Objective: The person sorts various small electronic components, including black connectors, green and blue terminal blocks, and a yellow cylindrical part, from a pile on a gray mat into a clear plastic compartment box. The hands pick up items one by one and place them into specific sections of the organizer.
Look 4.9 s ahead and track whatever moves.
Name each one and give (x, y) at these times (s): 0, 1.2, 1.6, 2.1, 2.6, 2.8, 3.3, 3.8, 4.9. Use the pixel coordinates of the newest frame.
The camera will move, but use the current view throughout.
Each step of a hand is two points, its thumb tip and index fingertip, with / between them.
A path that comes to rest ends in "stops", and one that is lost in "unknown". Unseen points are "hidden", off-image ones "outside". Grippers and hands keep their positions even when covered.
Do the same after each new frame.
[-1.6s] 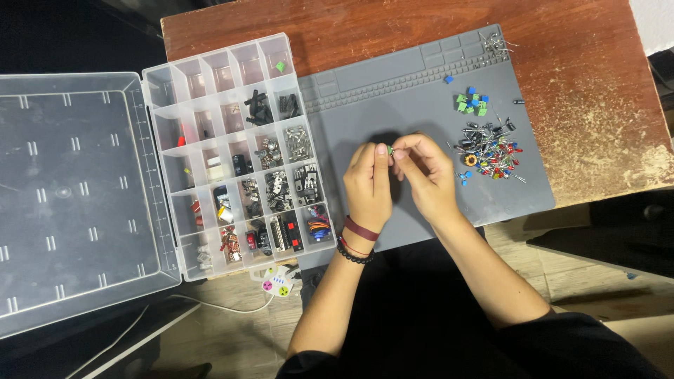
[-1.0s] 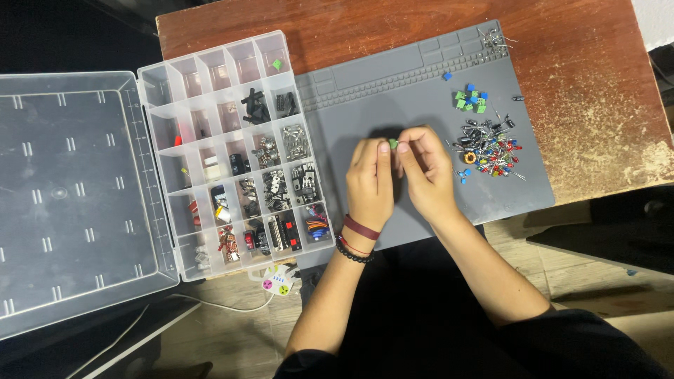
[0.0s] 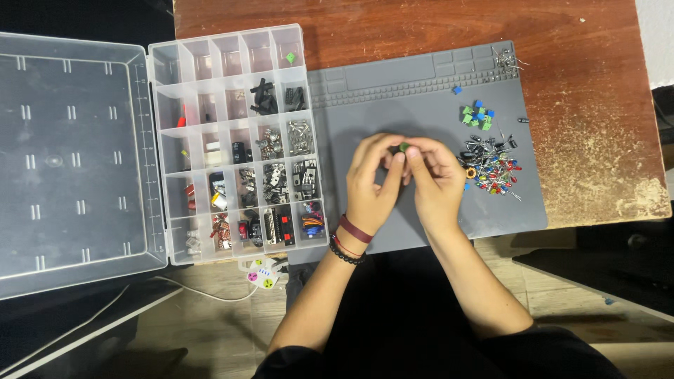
left hand: (399, 152)/(400, 140) (390, 150)/(396, 145) (404, 156)/(408, 140) (398, 151)/(403, 139) (398, 152)/(404, 138) (393, 150)/(398, 144) (388, 150)/(395, 146) (398, 153)/(407, 141) (169, 203)/(171, 194)

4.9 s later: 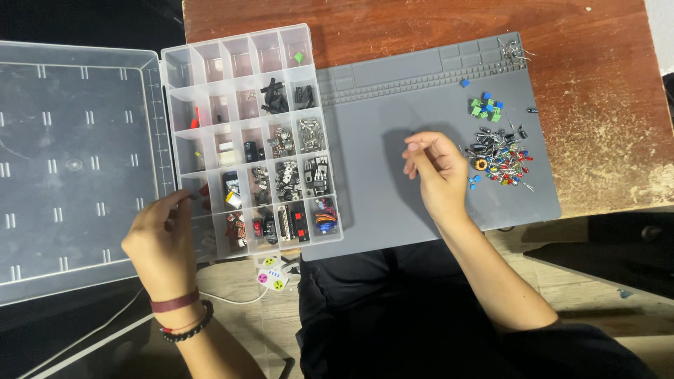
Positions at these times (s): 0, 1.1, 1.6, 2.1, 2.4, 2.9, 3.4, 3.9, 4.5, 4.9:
small blue capacitor: hidden (464, 177) (432, 168) (401, 158) (406, 156) (396, 163) (406, 161) (409, 161) (404, 157) (404, 157)
left hand: (183, 201)/(185, 193) (414, 164)/(415, 153) (414, 165)/(415, 155) (397, 159)/(400, 149) (404, 161)/(405, 152) (390, 160)/(394, 157) (400, 164)/(403, 157) (405, 165)/(407, 154) (390, 159)/(398, 150) (401, 160)/(404, 151)
right hand: (414, 143)/(409, 143) (468, 184)/(468, 175) (459, 169)/(459, 167) (406, 155)/(409, 150) (408, 155)/(410, 148) (402, 163)/(401, 159) (411, 158)/(406, 160) (411, 161)/(410, 161) (404, 159)/(404, 152) (405, 160)/(405, 155)

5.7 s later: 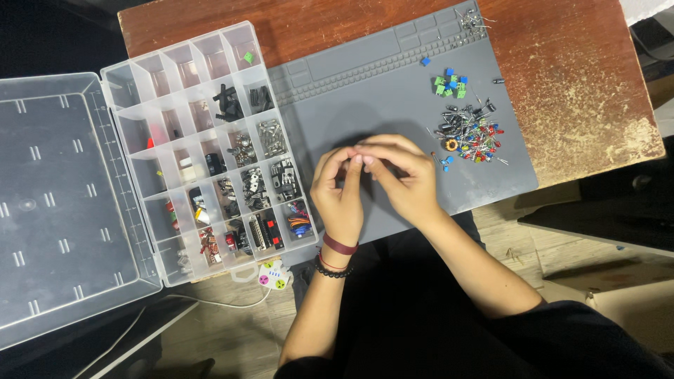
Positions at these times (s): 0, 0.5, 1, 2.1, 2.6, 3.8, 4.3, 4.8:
left hand: (356, 155)/(357, 151) (359, 157)/(357, 145) (371, 159)/(368, 145) (364, 158)/(363, 143) (356, 157)/(361, 150) (370, 165)/(372, 153) (175, 215)/(159, 213) (153, 219)/(149, 215)
right hand: (365, 155)/(359, 142) (371, 153)/(371, 146) (377, 152)/(377, 148) (373, 152)/(371, 148) (370, 155)/(371, 145) (380, 151)/(376, 158) stops

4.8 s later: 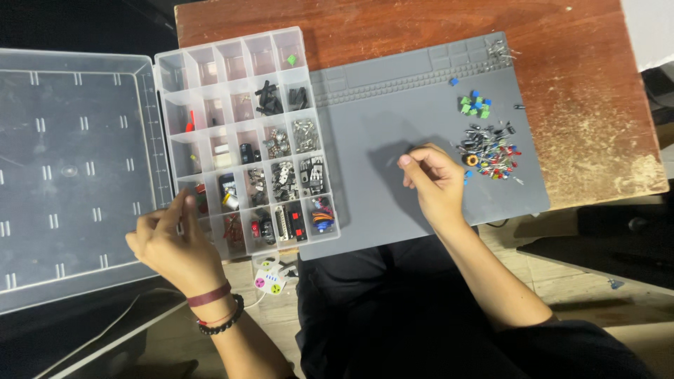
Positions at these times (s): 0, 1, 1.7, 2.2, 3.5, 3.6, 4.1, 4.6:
tiny brown component with wire leads: hidden hidden (417, 151) (398, 159) stops
left hand: (187, 199)/(184, 195) (410, 167)/(409, 166) (403, 154)/(407, 139) (393, 158)/(399, 158) (388, 160)/(397, 164) (383, 160)/(392, 165) (389, 161)/(394, 158) (388, 162)/(396, 166)
right hand: (405, 158)/(404, 168) (461, 177)/(460, 164) (427, 150)/(428, 143) (402, 158)/(399, 156) (399, 163)/(398, 160) (396, 165)/(397, 156) (403, 157)/(401, 157) (404, 161)/(398, 157)

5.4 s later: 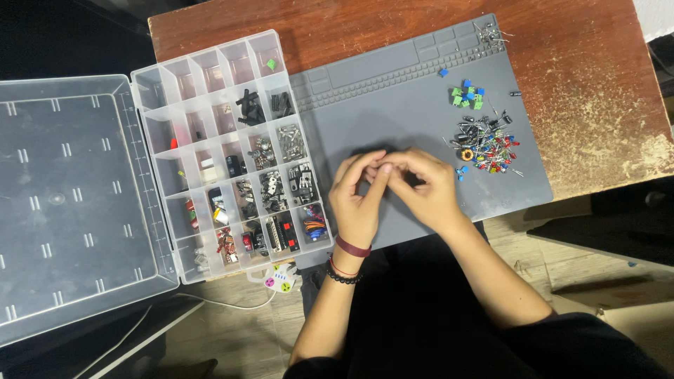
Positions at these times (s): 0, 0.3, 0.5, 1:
left hand: (387, 165)/(381, 150) (383, 165)/(378, 157) (381, 163)/(380, 159) (378, 168)/(388, 173)
right hand: (382, 167)/(380, 158) (383, 165)/(384, 158) (384, 165)/(388, 155) (388, 169)/(388, 171)

